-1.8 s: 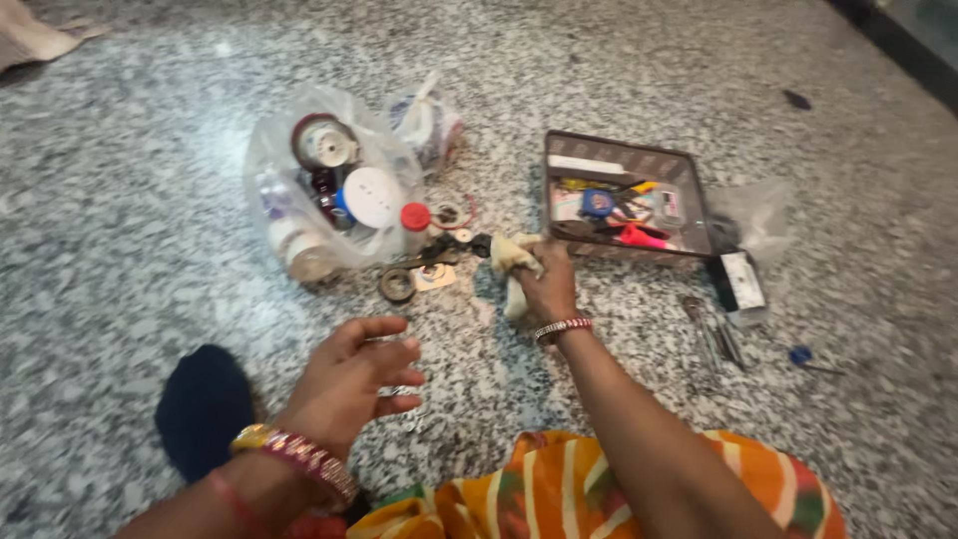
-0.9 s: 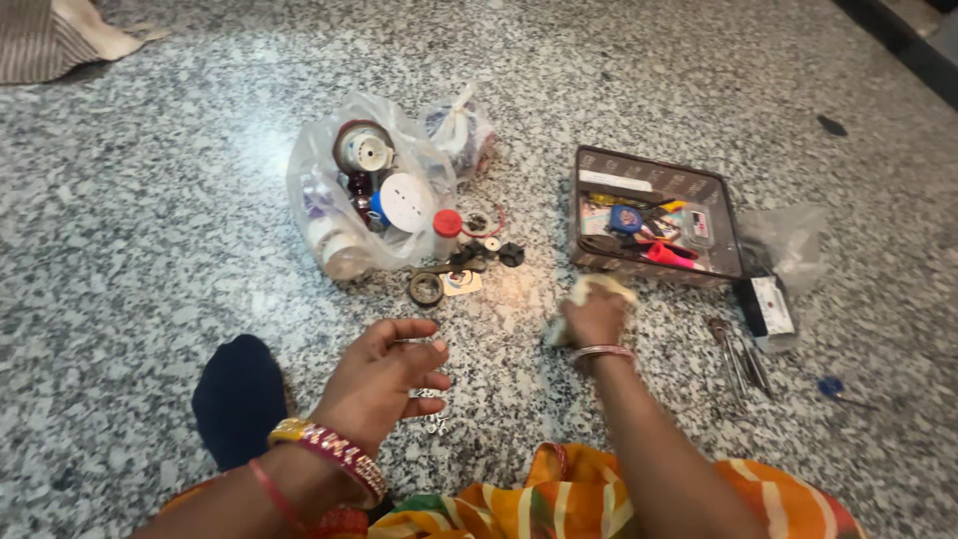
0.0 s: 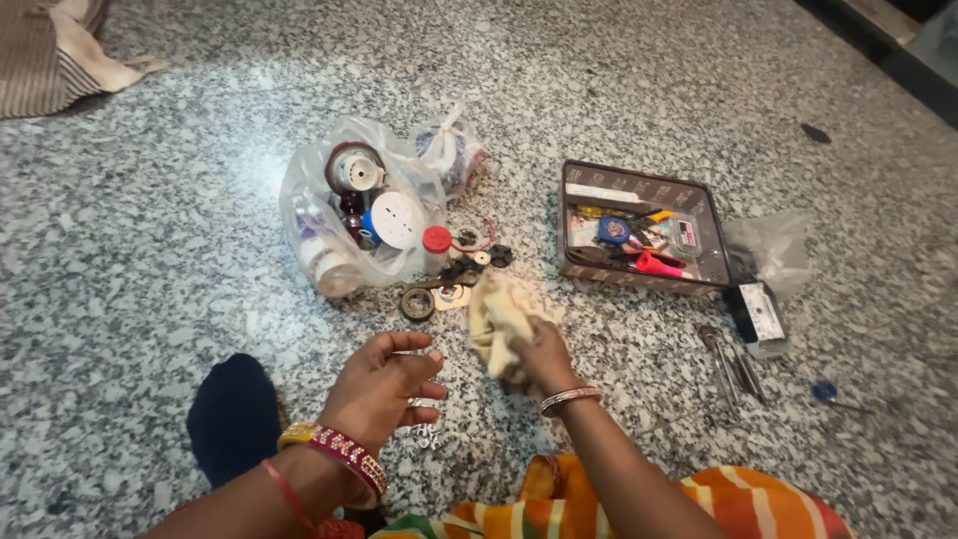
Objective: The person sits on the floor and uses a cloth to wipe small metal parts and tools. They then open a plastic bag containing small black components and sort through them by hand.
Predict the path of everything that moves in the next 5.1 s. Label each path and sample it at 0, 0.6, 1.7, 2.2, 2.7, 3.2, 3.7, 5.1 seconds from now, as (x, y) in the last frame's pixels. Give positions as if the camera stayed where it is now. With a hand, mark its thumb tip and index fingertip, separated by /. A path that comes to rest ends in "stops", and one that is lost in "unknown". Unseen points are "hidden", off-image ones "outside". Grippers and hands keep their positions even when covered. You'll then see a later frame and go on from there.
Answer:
pale yellow cloth: (498, 322) (638, 278) (588, 408) (599, 408) (589, 360) (547, 385) (529, 374) (597, 315)
brown plastic tool tray: (642, 226) (640, 222) (654, 338) (672, 339) (651, 320) stops
roll of black tape: (416, 304) (416, 304) (416, 304) (416, 304) (416, 304) (416, 304) (416, 304) (519, 342)
left hand: (436, 355)/(428, 345) (436, 347)/(428, 338) (474, 347)/(465, 330) (629, 465)/(564, 393) (580, 365)/(555, 307) (496, 347)/(522, 354) (481, 323)/(476, 333) (501, 333)/(514, 346)
right hand: (510, 339)/(519, 315) (658, 295)/(665, 255) (583, 396)/(594, 376) (601, 380)/(614, 376) (603, 330)/(603, 322) (559, 359)/(541, 350) (528, 356)/(525, 339) (603, 312)/(607, 287)

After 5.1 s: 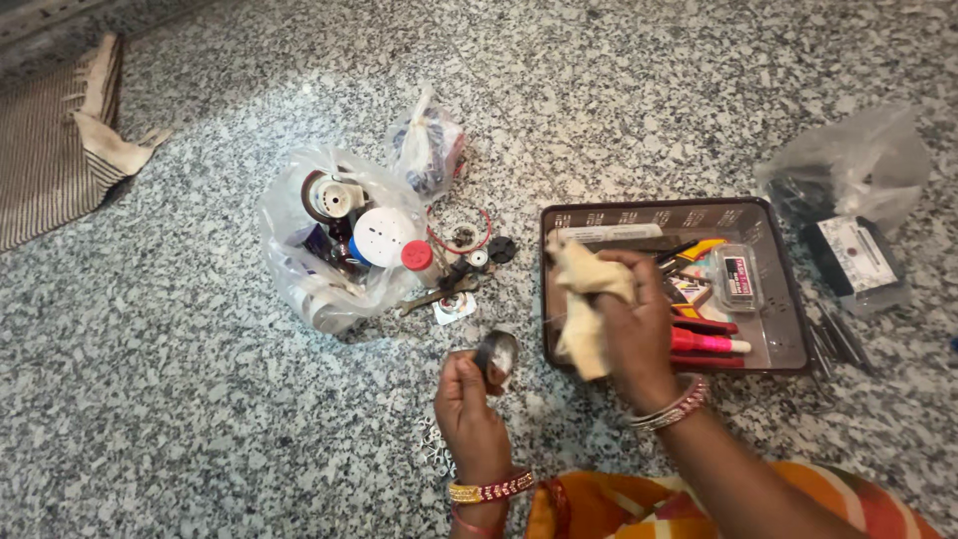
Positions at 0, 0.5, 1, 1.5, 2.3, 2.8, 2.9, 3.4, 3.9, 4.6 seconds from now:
pale yellow cloth: (585, 304) (556, 359) (555, 361) (575, 405) (582, 425) (566, 383) (564, 369) (569, 348) (585, 302) (560, 336)
roll of black tape: (497, 358) (549, 384) (547, 380) (610, 239) (589, 279) (581, 294) stops
white bottle with red cap: (421, 264) (421, 264) (421, 264) (421, 264) (421, 264) (420, 267) (420, 267) (408, 261) (568, 372) (561, 367)
left hand: (468, 357)/(491, 365) (547, 392)/(550, 390) (541, 384)/(541, 386) (607, 268)/(604, 260) (580, 287)/(573, 298) (465, 269)/(432, 242) (444, 277)/(388, 256) (443, 258)/(412, 255) (562, 364)/(588, 372) (590, 377)/(552, 368)
right hand: (592, 299)/(592, 266) (538, 337)/(524, 344) (540, 329)/(523, 336) (549, 342)/(563, 340) (541, 384)/(550, 372) (539, 357)/(538, 345) (545, 338)/(542, 329) (560, 315)/(549, 305) (586, 279)/(569, 275) (549, 339)/(537, 317)

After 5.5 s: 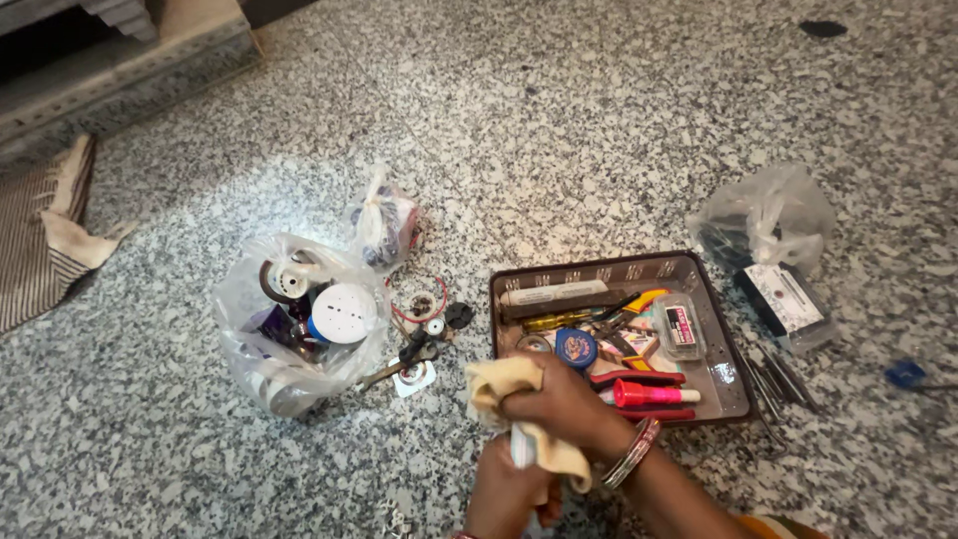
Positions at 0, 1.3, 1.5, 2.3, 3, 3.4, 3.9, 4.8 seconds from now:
pale yellow cloth: (516, 401) (528, 441) (544, 448) (562, 471) (551, 466) (555, 460) (507, 410) (524, 404)
white bottle with red cap: (522, 443) (491, 405) (513, 406) (541, 304) (621, 303) (612, 309) stops
small round metal part: (436, 328) (436, 328) (436, 328) (436, 328) (436, 328) (436, 328) (436, 328) (462, 383)
left hand: (556, 451)/(558, 448) (505, 410)/(470, 372) (527, 418)/(495, 374) (555, 329)/(540, 289) (618, 320)/(608, 288) (551, 294)/(535, 282) (446, 339)/(424, 321) (438, 388)/(462, 382)
right hand: (503, 410)/(488, 385) (505, 370)/(476, 387) (509, 369)/(491, 385) (523, 428)/(531, 415) (521, 421)/(535, 408) (510, 406)/(528, 396) (508, 443)/(519, 399) (515, 358)/(503, 356)

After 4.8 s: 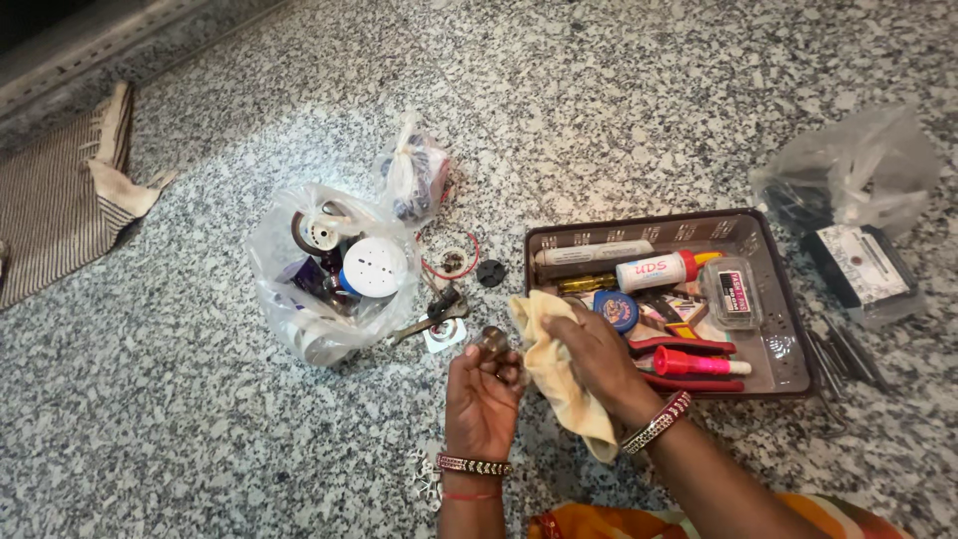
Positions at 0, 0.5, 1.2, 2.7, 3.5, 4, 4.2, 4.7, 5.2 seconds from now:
pale yellow cloth: (557, 368) (546, 380) (539, 408) (569, 448) (525, 356) (556, 387) (560, 386) (561, 387) (562, 336)
small round metal part: (493, 344) (487, 356) (485, 348) (636, 272) (678, 305) (662, 324) stops
black plastic fitting: (443, 302) (443, 302) (443, 302) (443, 302) (443, 302) (443, 302) (443, 302) (444, 304) (528, 293)
left hand: (468, 349)/(493, 343) (461, 355)/(483, 339) (474, 340)/(486, 339) (649, 290)/(632, 255) (672, 318)/(672, 287) (501, 303)/(498, 292) (447, 331)/(441, 325) (445, 314)/(436, 301) (529, 314)/(523, 297)
right hand: (549, 321)/(537, 318) (530, 342)/(528, 319) (508, 374)/(488, 350) (522, 384)/(521, 367) (541, 377)/(541, 364) (548, 347)/(547, 342) (551, 343)/(546, 332) (549, 342)/(546, 331) (563, 301)/(562, 270)

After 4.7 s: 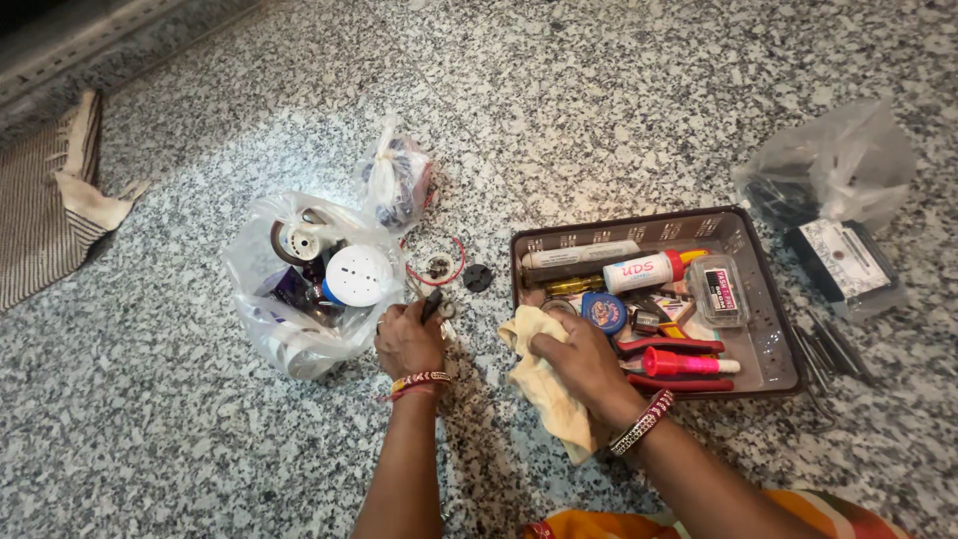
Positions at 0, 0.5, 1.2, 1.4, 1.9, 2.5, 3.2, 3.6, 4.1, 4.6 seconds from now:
pale yellow cloth: (549, 386) (548, 334) (559, 379) (551, 369) (554, 368) (557, 363) (555, 378) (560, 370) (552, 355) (543, 386)
black plastic fitting: (431, 305) (514, 292) (535, 342) (532, 339) (523, 331) (526, 333) (518, 355) (538, 355) (467, 326) (493, 332)
left hand: (431, 316)/(422, 303) (515, 313)/(509, 297) (536, 349)/(547, 356) (532, 351)/(532, 349) (524, 348)/(518, 343) (522, 350)/(514, 339) (507, 356)/(526, 361) (533, 369)/(545, 370) (471, 334)/(462, 309) (504, 339)/(492, 322)
right hand: (536, 342)/(532, 330) (547, 300)/(546, 268) (543, 311)/(526, 305) (536, 309)/(534, 321) (530, 315)/(532, 306) (540, 307)/(542, 303) (522, 329)/(515, 310) (554, 300)/(543, 303) (545, 305)/(536, 293) (518, 330)/(500, 320)

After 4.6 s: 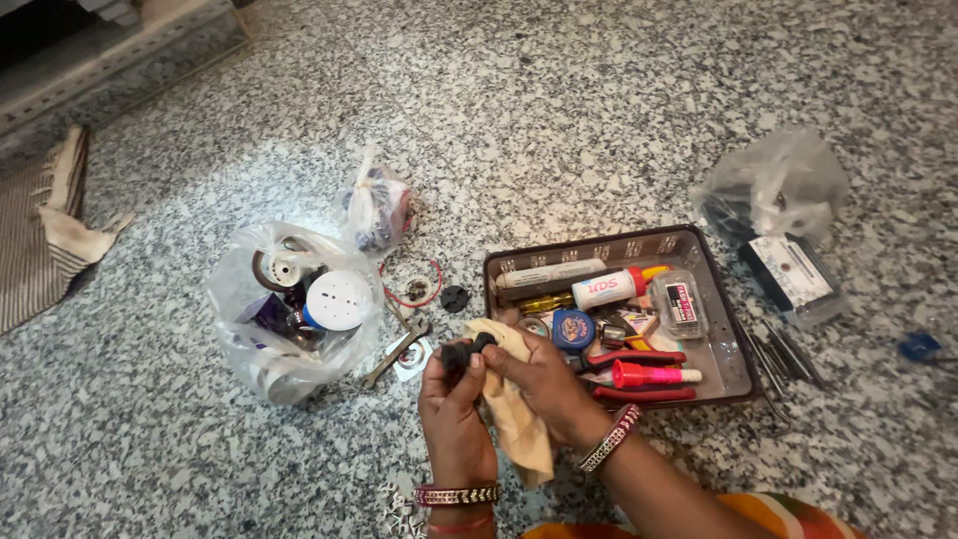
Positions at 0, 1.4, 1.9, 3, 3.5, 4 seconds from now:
pale yellow cloth: (513, 404) (495, 370) (549, 444) (534, 410) (520, 346) (518, 354)
black plastic fitting: (465, 352) (633, 318) (621, 321) stops
metal wrench: (397, 352) (397, 352) (397, 352) (403, 359) (474, 363) (502, 384)
left hand: (475, 358)/(464, 343) (622, 310)/(615, 291) (536, 282)/(530, 270) (389, 384)/(377, 389) (466, 366)/(469, 370) (516, 390)/(510, 396)
right hand: (488, 350)/(472, 341) (497, 398)/(501, 378) (507, 375)/(512, 349) (499, 350)/(498, 347) (533, 334)/(527, 296) (544, 338)/(507, 320)

